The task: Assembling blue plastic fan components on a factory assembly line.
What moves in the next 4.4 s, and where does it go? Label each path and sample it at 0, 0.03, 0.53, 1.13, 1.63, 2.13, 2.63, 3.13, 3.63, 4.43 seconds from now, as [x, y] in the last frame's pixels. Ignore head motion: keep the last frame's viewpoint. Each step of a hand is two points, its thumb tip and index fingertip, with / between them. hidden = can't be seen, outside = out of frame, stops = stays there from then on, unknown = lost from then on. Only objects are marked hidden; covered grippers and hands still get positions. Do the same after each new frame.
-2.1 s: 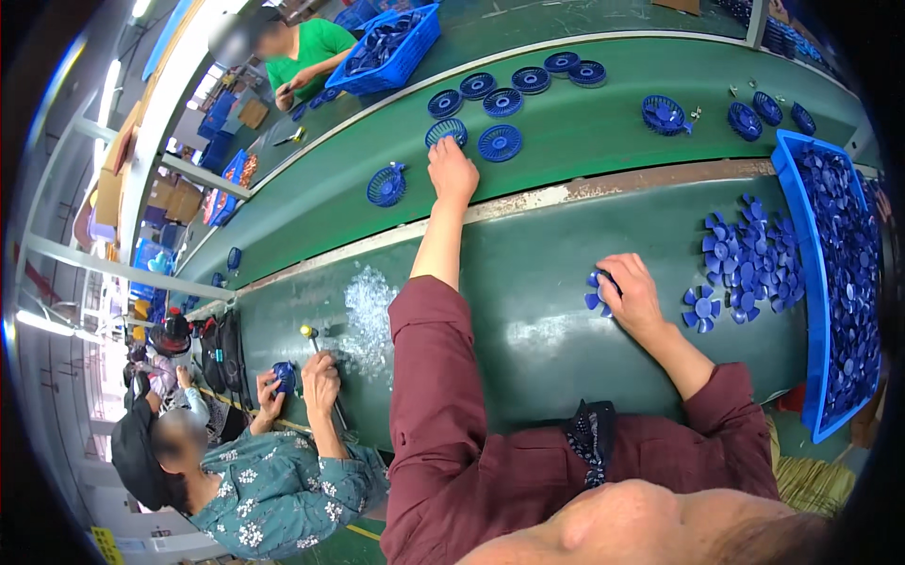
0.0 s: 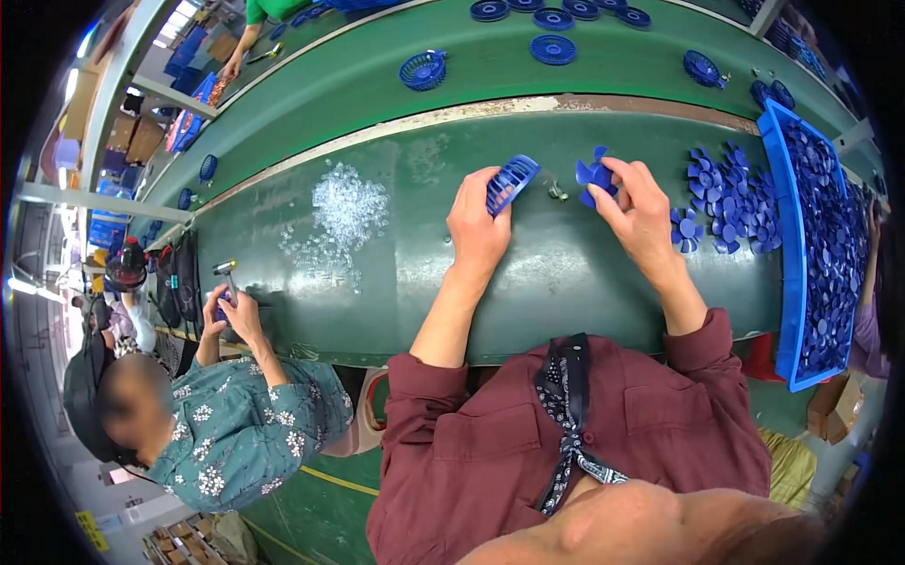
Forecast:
blue round fan housing: [512, 184] [508, 186] [539, 195] [544, 206] [633, 94] [764, 78] stops
blue fan blade: [595, 177] [593, 180] [551, 193] [545, 205] [634, 93] [765, 77] stops
blue round fan housing: [423, 69] [423, 69] [423, 69] [423, 69] [423, 69] [423, 69] [497, 135] [551, 193] [584, 211] [566, 204]
blue fan blade: hidden hidden hidden hidden hidden hidden hidden hidden [729, 181] [649, 219]
left hand: [502, 198]/[499, 174] [499, 198]/[495, 173] [509, 183]/[528, 192] [544, 211]/[537, 197] [510, 187]/[507, 176] [510, 104]/[498, 77] [532, 133]/[525, 111] [505, 181]/[496, 166] [524, 194]/[525, 193] [516, 195]/[525, 190]
right hand: [595, 194]/[604, 167] [597, 192]/[606, 166] [559, 223]/[559, 190] [559, 215]/[564, 182] [621, 111]/[618, 120] [569, 216]/[569, 205] [567, 216]/[567, 208] [666, 182]/[674, 157] [691, 173]/[694, 159] [614, 230]/[619, 212]

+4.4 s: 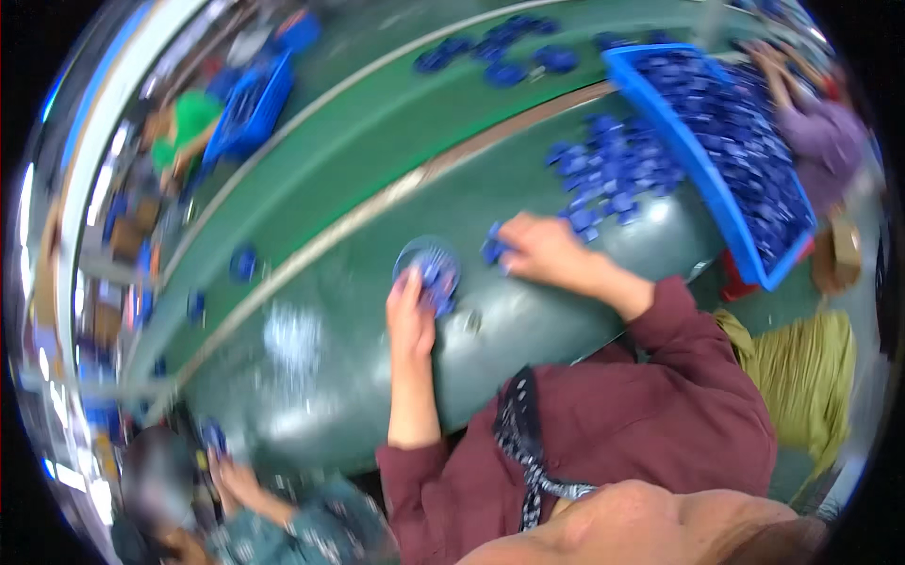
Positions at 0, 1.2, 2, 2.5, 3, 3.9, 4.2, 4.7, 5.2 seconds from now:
blue round fan housing: [427, 271] [444, 290] [490, 80] stops
blue fan blade: [498, 246] [448, 286] [490, 79] stops
blue round fan housing: [243, 263] [243, 263] [261, 242] [299, 213] [313, 208] [389, 232] [432, 262] [446, 275] [447, 286]
blue fan blade: hidden hidden hidden [507, 236] [496, 280] [497, 264] [504, 268] [490, 255] [447, 283]
left hand: [414, 273]/[422, 264] [454, 279]/[450, 273] [285, 236]/[275, 231] [325, 235]/[323, 226] [298, 227]/[289, 233] [378, 232]/[378, 226] [426, 256]/[433, 253] [438, 268]/[445, 263] [450, 276]/[447, 266]
right hand: [512, 259]/[508, 241] [464, 286]/[470, 270] [561, 169]/[553, 154] [512, 219]/[505, 210] [500, 271]/[495, 258] [504, 259]/[500, 243] [522, 271]/[509, 255] [502, 265]/[495, 237] [468, 284]/[454, 258]

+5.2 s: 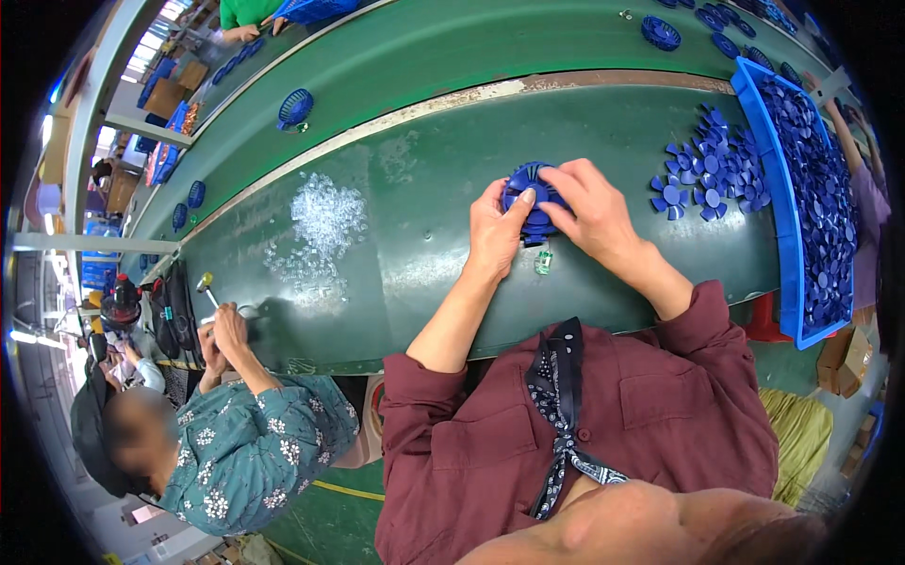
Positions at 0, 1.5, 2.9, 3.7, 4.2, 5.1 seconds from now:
blue round fan housing: [534, 201] [688, 29] stops
blue fan blade: [539, 196] [688, 27] stops
blue fan blade: [669, 196] [669, 196] [567, 203] [555, 191] [564, 189] [564, 184]
left hand: [533, 193]/[530, 183] [513, 187]/[507, 175] [533, 187]/[529, 179] [562, 195]/[552, 180] [573, 196]/[559, 181] [517, 135]/[506, 118]
right hand: [550, 208]/[549, 174] [583, 152]/[586, 131] [575, 212]/[573, 187] [566, 209]/[558, 185] [575, 200]/[572, 176] [564, 192]/[569, 175]

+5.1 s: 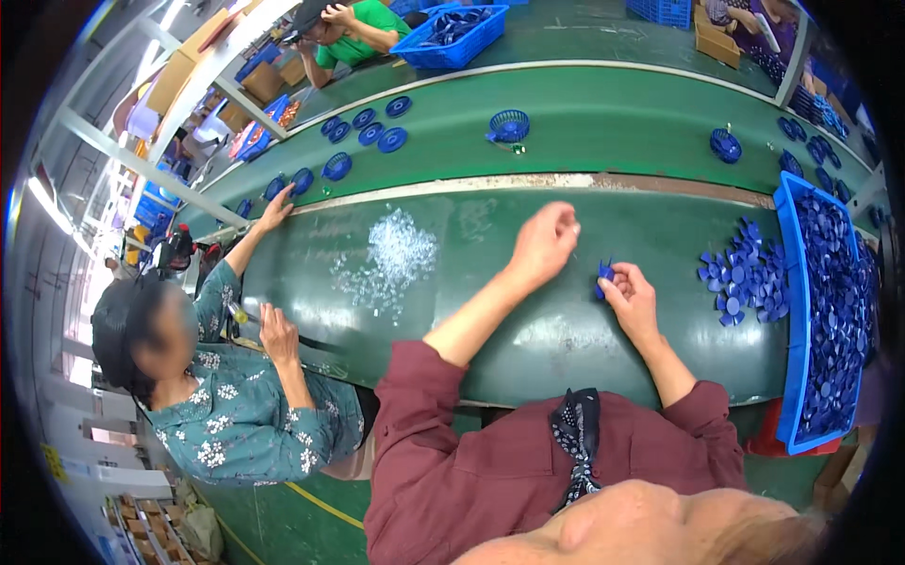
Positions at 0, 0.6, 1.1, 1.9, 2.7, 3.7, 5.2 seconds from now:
blue round fan housing: [509, 126] [521, 128] [549, 272] [544, 281] [565, 291] [646, 141] [646, 141]
blue fan blade: [605, 278] [600, 276] [608, 275] [542, 286] [567, 289] [651, 140] [651, 140]
blue fan blade: hidden hidden hidden hidden hidden [685, 261] [552, 249]
left hand: [575, 229]/[569, 212] [541, 145]/[538, 144] [575, 302]/[570, 291] [534, 253]/[549, 259] [556, 285]/[553, 276] [562, 276]/[561, 268] [545, 257]/[542, 248]
right hand: [604, 285]/[611, 271] [607, 292]/[616, 277] [610, 281]/[620, 267] [565, 297]/[568, 273] [563, 299]/[577, 289] [686, 264]/[681, 254] [562, 261]/[563, 245]

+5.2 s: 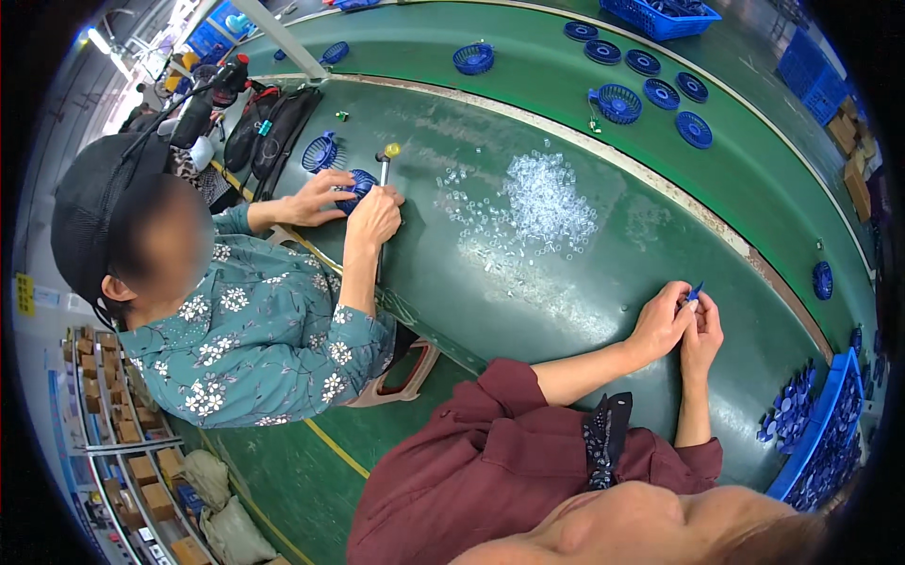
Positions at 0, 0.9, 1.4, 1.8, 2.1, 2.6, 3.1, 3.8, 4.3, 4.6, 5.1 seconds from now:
blue round fan housing: [617, 103] [617, 103] [617, 103] [617, 103] [617, 103] [617, 103] [617, 103] [674, 178] [668, 345] [699, 304] [728, 306]
blue fan blade: [693, 295] [695, 297] [696, 297] [704, 289] [702, 290] [712, 293] hidden hidden [756, 318] [781, 297] [712, 304]
left hand: [691, 305]/[688, 290] [696, 306]/[692, 293] [698, 305]/[695, 294] [691, 303]/[687, 291] [691, 302]/[685, 291] [691, 298]/[687, 288] [686, 279]/[680, 264] [689, 261]/[680, 262] [716, 326]/[718, 340] [685, 280]/[687, 289] [686, 271]/[692, 283]
right hand: [690, 309]/[698, 293] [696, 311]/[703, 295] [699, 312]/[707, 296] [696, 306]/[703, 292] [695, 306]/[702, 292] [703, 307]/[710, 293] [732, 165]/[741, 160] [749, 195]/[757, 187] [754, 331]/[762, 304] [772, 308]/[781, 290] [685, 314]/[699, 294]

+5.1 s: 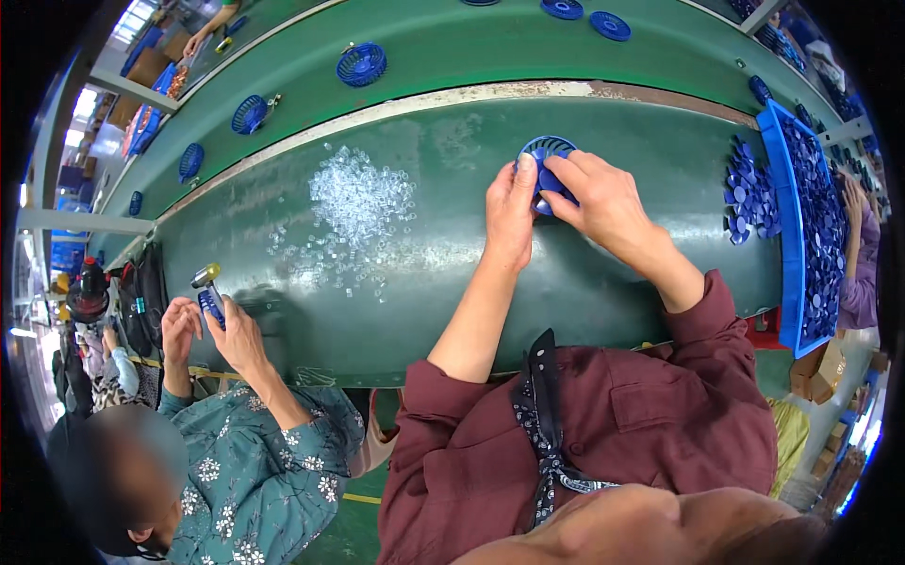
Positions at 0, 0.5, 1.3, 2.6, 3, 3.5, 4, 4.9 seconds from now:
blue round fan housing: [549, 172] [537, 182] [635, 35] stops
blue fan blade: [553, 175] [545, 178] [636, 33] stops
blue round fan housing: [362, 64] [362, 64] [362, 64] [537, 185] [550, 182] [547, 179] [551, 188] [615, 43]
blue fan blade: hidden hidden hidden [666, 154] [671, 148] [552, 183] [552, 185] [615, 42]
left hand: [522, 156]/[544, 161] [549, 172]/[534, 160] [525, 172]/[523, 163] [529, 178]/[514, 169] [527, 163]/[519, 162] [515, 155]/[543, 164] [546, 177]/[540, 171] [543, 171]/[535, 157]
right hand: [555, 196]/[553, 167] [562, 183]/[566, 163] [732, 137]/[743, 136] [681, 158]/[667, 138] [676, 152]/[672, 130] [567, 202]/[564, 172] [570, 183]/[574, 145] [687, 187]/[689, 162]

